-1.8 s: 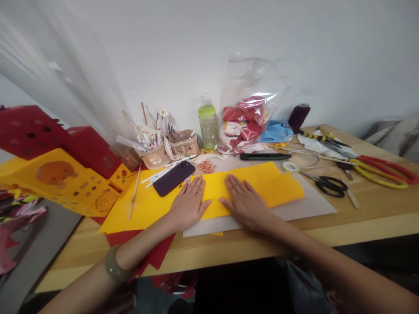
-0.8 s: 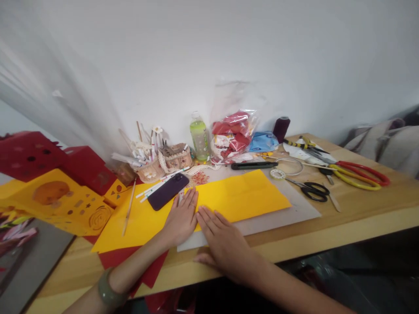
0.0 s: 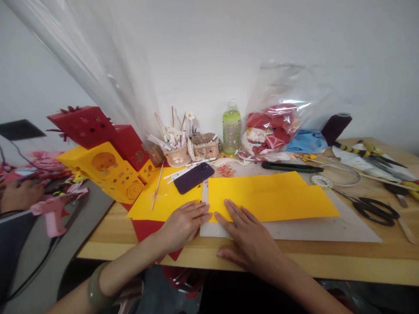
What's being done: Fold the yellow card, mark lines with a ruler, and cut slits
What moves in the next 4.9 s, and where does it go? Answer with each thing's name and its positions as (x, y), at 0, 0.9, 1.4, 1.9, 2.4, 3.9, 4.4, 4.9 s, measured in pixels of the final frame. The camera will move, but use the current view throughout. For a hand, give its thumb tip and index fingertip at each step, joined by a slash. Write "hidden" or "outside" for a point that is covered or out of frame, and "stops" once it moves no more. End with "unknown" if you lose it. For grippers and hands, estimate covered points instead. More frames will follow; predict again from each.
yellow card sheet: (270, 197) (270, 197) (269, 198) (268, 199) (266, 201) (267, 203) (261, 204) (259, 204)
left hand: (200, 221)/(212, 217) (213, 217)/(210, 188) (211, 218)/(210, 190) (214, 239)/(220, 213) (215, 246)/(219, 217) (264, 260)/(264, 231) (229, 251)/(237, 231) (205, 244)/(221, 229)
right hand: (220, 253)/(215, 215) (216, 249)/(214, 213) (213, 244)/(209, 208) (210, 247)/(212, 205) (246, 248)/(244, 205) (273, 265)/(284, 218) (308, 267)/(312, 222) (315, 269)/(306, 229)

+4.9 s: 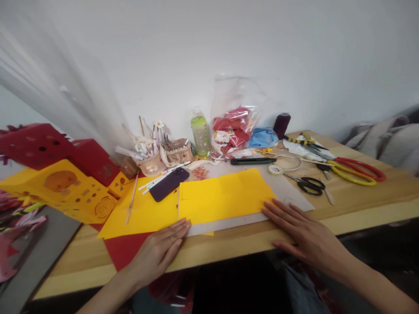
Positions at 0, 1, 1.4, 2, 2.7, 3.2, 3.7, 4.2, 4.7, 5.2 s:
yellow card sheet: (226, 196) (237, 189) (236, 190) (241, 181) (229, 185) (198, 155) (217, 187) (213, 184) (213, 182) (208, 173)
black utility knife: (252, 160) (252, 160) (252, 160) (252, 160) (252, 160) (252, 160) (254, 168) (258, 178) (247, 221) (246, 210)
left hand: (180, 243)/(194, 225) (203, 214)/(214, 209) (206, 217)/(218, 211) (216, 217)/(225, 206) (213, 227)/(216, 207) (154, 164)/(159, 165) (218, 237)/(216, 229) (215, 228)/(219, 212) (211, 220)/(218, 201) (207, 206)/(214, 192)
right hand: (273, 240)/(262, 209) (351, 136)/(351, 132) (319, 136)/(319, 135) (233, 202)/(228, 179) (251, 177)/(244, 161) (258, 156)/(259, 153) (251, 161)/(250, 155) (251, 183)/(251, 175) (222, 227)/(234, 223) (221, 218)/(234, 214)

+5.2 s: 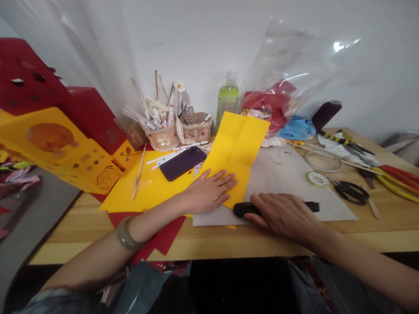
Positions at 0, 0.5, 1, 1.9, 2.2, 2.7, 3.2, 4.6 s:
yellow card sheet: (233, 159) (234, 159) (232, 160) (230, 191) (229, 193) stops
black utility knife: (274, 208) (276, 205) (276, 200) (284, 217) (287, 210) (293, 174) (295, 193) (293, 178)
left hand: (229, 196)/(237, 181) (229, 196)/(237, 181) (230, 196)/(237, 180) (243, 183)/(250, 173) (242, 186)/(248, 172) (243, 185)/(249, 172) stops
right hand: (246, 212)/(258, 209) (249, 206)/(263, 204) (249, 202)/(263, 199) (254, 214)/(266, 213) (258, 207)/(271, 206) (277, 175)/(293, 176) (266, 187)/(281, 188) (278, 181)/(283, 175)

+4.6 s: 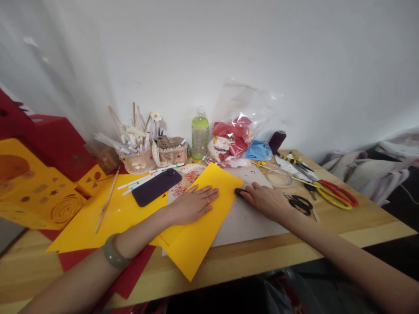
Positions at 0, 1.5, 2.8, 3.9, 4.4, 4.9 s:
yellow card sheet: (200, 216) hidden (205, 200) (205, 203) (203, 203) (206, 224)
black utility knife: (257, 195) (257, 182) (246, 219) (246, 194) (257, 172) (271, 163)
right hand: (244, 198)/(248, 193) (243, 182)/(244, 176) (225, 219)/(229, 219) (232, 197)/(233, 191) (244, 174)/(245, 168) (266, 166)/(266, 160)

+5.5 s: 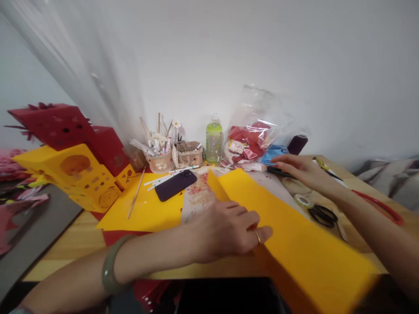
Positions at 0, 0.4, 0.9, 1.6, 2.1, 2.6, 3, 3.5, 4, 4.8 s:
yellow card sheet: (288, 240) (244, 214) (236, 220) (241, 217) (242, 217) (248, 216) (248, 212) (239, 206) (236, 205) (237, 201)
left hand: (256, 229)/(264, 228) (206, 188)/(211, 196) (186, 196)/(208, 182) (199, 263)/(214, 239) (204, 221)/(198, 238) (205, 213)/(207, 221) (189, 207)/(185, 207) (187, 206)/(190, 208) (187, 205)/(190, 206) (186, 203)/(188, 203)
right hand: (276, 164)/(270, 165) (276, 184)/(269, 175) (269, 224)/(268, 208) (304, 244)/(285, 216) (295, 222)/(292, 219) (262, 236)/(244, 224) (217, 244)/(206, 226) (216, 243)/(203, 223) (216, 246)/(201, 220) (216, 249)/(199, 220)

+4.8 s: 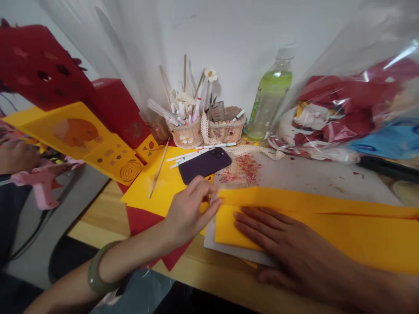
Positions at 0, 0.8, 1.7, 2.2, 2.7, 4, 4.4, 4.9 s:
yellow card sheet: (314, 222) (301, 231) (294, 222) (291, 213) (297, 214) (310, 219) (319, 218) (327, 217)
left hand: (218, 202)/(221, 203) (257, 232)/(261, 237) (333, 273)/(337, 248) (335, 271)/(348, 254) (332, 270)/(353, 253) (279, 287)/(298, 261) (276, 286)/(299, 260) (227, 221)/(237, 202)
right hand: (259, 277)/(234, 226) (388, 285)/(363, 245) (402, 290)/(379, 254) (386, 286)/(384, 242) (376, 309)/(371, 254) (355, 278)/(351, 240) (306, 288)/(297, 239) (283, 243)/(281, 237)

